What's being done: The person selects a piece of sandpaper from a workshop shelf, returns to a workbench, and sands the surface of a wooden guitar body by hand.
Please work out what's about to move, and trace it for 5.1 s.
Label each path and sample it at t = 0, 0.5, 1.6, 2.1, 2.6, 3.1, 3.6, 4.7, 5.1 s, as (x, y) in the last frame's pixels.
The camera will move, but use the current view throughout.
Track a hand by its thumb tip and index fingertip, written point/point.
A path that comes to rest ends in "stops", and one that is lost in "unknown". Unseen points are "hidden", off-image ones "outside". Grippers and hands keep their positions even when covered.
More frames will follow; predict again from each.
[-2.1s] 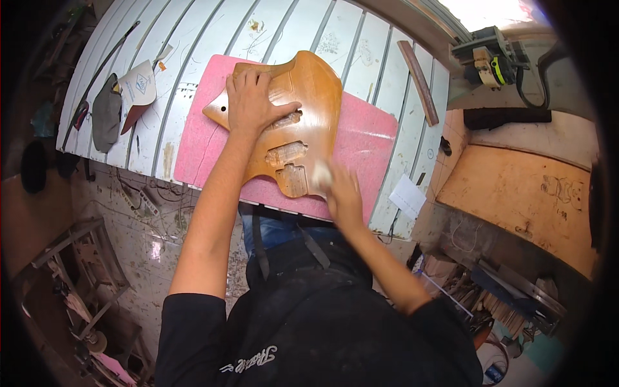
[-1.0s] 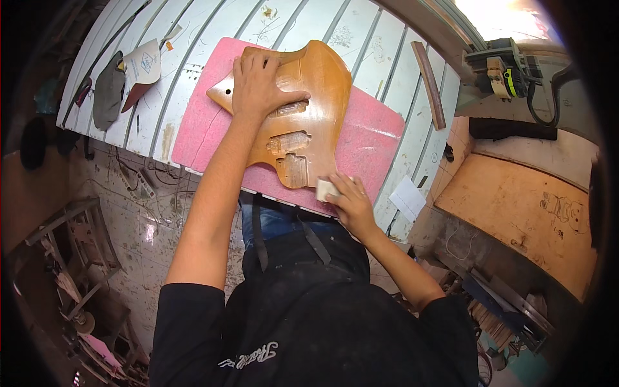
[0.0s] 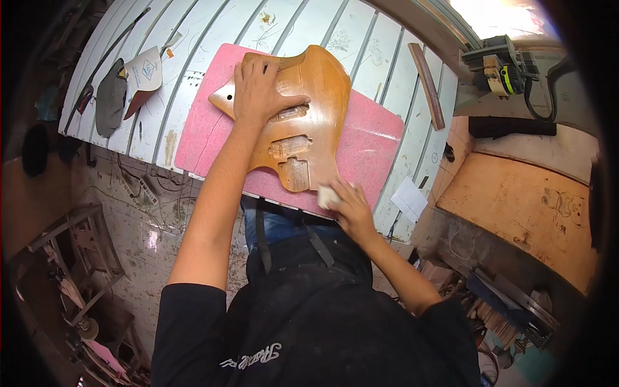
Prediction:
small sanding block with sandpaper: (328, 197) (341, 206) (325, 172) (327, 174) (329, 115) (332, 94) (331, 148) (339, 105) (337, 114)
right hand: (329, 207)/(326, 201) (335, 203)/(335, 197) (327, 180)/(324, 175) (326, 169)/(323, 165) (332, 136)/(327, 131) (333, 127)/(330, 121) (332, 144)/(330, 136) (337, 130)/(337, 123) (336, 128)/(333, 121)

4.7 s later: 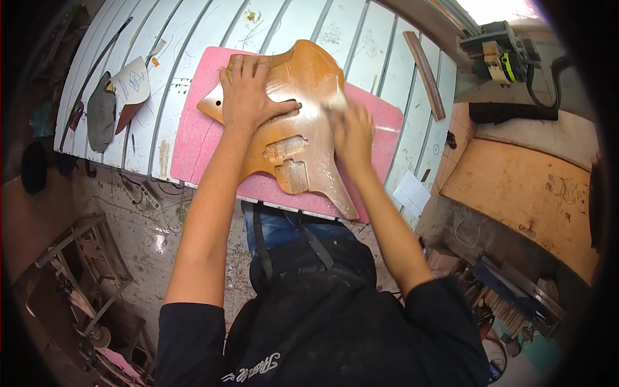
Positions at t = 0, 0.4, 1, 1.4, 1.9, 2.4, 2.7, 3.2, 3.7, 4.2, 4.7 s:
small sanding block with sandpaper: (334, 102) (332, 111) (334, 88) (334, 82) (334, 102) (332, 142) (330, 124) (376, 89) (407, 180) (402, 187) (396, 184)
right hand: (333, 127)/(332, 120) (332, 126)/(329, 119) (333, 117)/(334, 110) (334, 115)/(334, 109) (334, 121)/(332, 114) (330, 136)/(332, 131) (329, 131)/(329, 123) (370, 101)/(374, 98) (406, 182)/(408, 179) (403, 188)/(403, 184) (398, 184)/(398, 180)

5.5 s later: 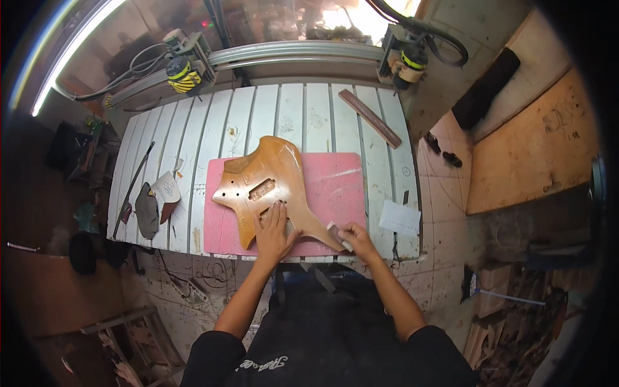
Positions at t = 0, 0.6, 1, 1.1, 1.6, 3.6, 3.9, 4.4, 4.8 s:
small sanding block with sandpaper: (339, 235) (308, 209) (300, 161) (296, 163) (284, 185) (294, 218) (287, 193) (299, 171) (298, 157)
left hand: (302, 231)/(282, 205) (264, 207)/(262, 198) (254, 172)/(236, 163) (255, 172)/(236, 163) (256, 175)/(236, 164) (258, 176)/(235, 164) (263, 179)/(236, 164) (260, 182)/(251, 161) (254, 181)/(254, 162)
right hand: (341, 231)/(341, 230) (309, 219)/(309, 212) (308, 176)/(304, 169) (302, 186)/(297, 179) (292, 189)/(282, 184) (313, 173)/(311, 172) (295, 181)/(289, 179) (305, 175)/(300, 171) (303, 170)/(297, 166)

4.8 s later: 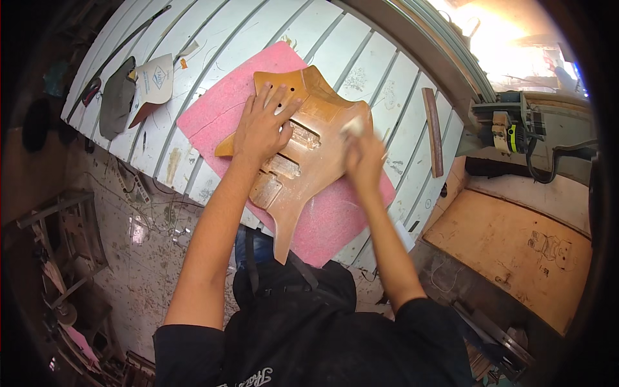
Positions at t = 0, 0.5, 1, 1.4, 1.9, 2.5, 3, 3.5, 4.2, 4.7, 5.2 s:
small sanding block with sandpaper: (353, 128) (353, 119) (303, 175) (302, 175) (342, 132) (297, 180) (347, 148) (342, 157) (367, 125) (345, 136) (350, 118)
right hand: (350, 146)/(345, 136) (339, 149)/(336, 137) (323, 169)/(316, 160) (317, 174)/(314, 162) (325, 161)/(324, 151) (309, 176)/(310, 171) (338, 167)/(338, 156) (322, 183)/(325, 174) (346, 155)/(347, 147) (350, 139)/(349, 131) (349, 129)/(344, 123)

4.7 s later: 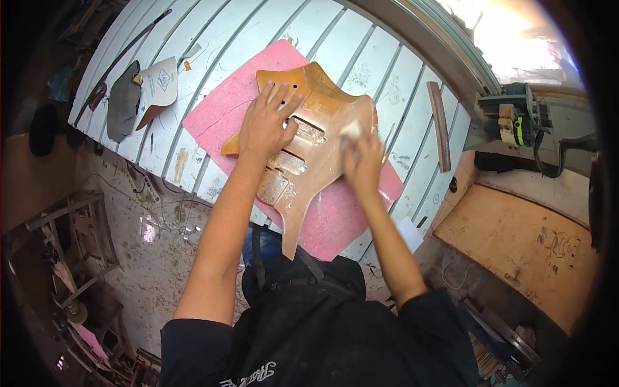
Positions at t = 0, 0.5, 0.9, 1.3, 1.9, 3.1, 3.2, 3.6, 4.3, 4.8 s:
small sanding block with sandpaper: (350, 132) (354, 114) (360, 95) (356, 96) (356, 101) (332, 121) (367, 93) (364, 92) (351, 106) (299, 174)
right hand: (355, 135)/(354, 127) (353, 125)/(349, 119) (353, 119)/(350, 111) (349, 122)/(345, 112) (350, 122)/(345, 113) (347, 123)/(340, 113) (356, 117)/(350, 108) (354, 115)/(352, 106) (345, 128)/(342, 116) (321, 170)/(314, 161)

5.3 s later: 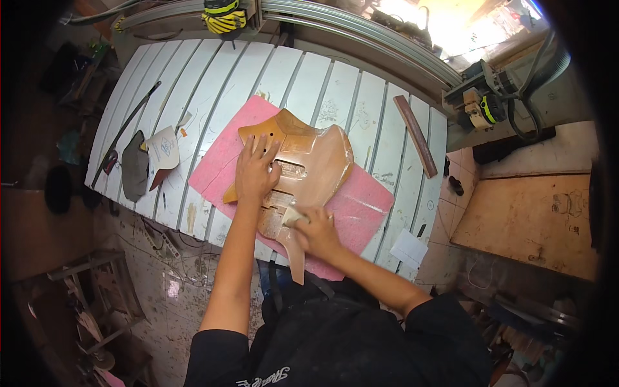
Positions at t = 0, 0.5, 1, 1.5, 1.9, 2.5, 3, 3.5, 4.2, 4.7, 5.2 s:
wooden guitar body: (291, 178) (288, 178) (285, 174) (278, 172) (283, 175) (286, 173) (284, 171) (283, 181) (275, 195) (275, 187) (274, 188)
small sanding block with sandpaper: (292, 217) (310, 180) (370, 190) (367, 196) (365, 201) (366, 201) (366, 198) (369, 197) (371, 194) (370, 195) (389, 210)
left hand: (273, 163)/(276, 141) (270, 164)/(274, 143) (306, 272)/(311, 239) (322, 120)/(310, 95) (319, 266)/(325, 236) (366, 191)/(364, 166) (301, 249)/(275, 217) (259, 259)/(239, 224) (343, 254)/(342, 220) (311, 227)/(289, 201) (249, 245)/(223, 227)
right hand: (304, 219)/(300, 212) (312, 192)/(307, 186) (365, 197)/(367, 188) unknown

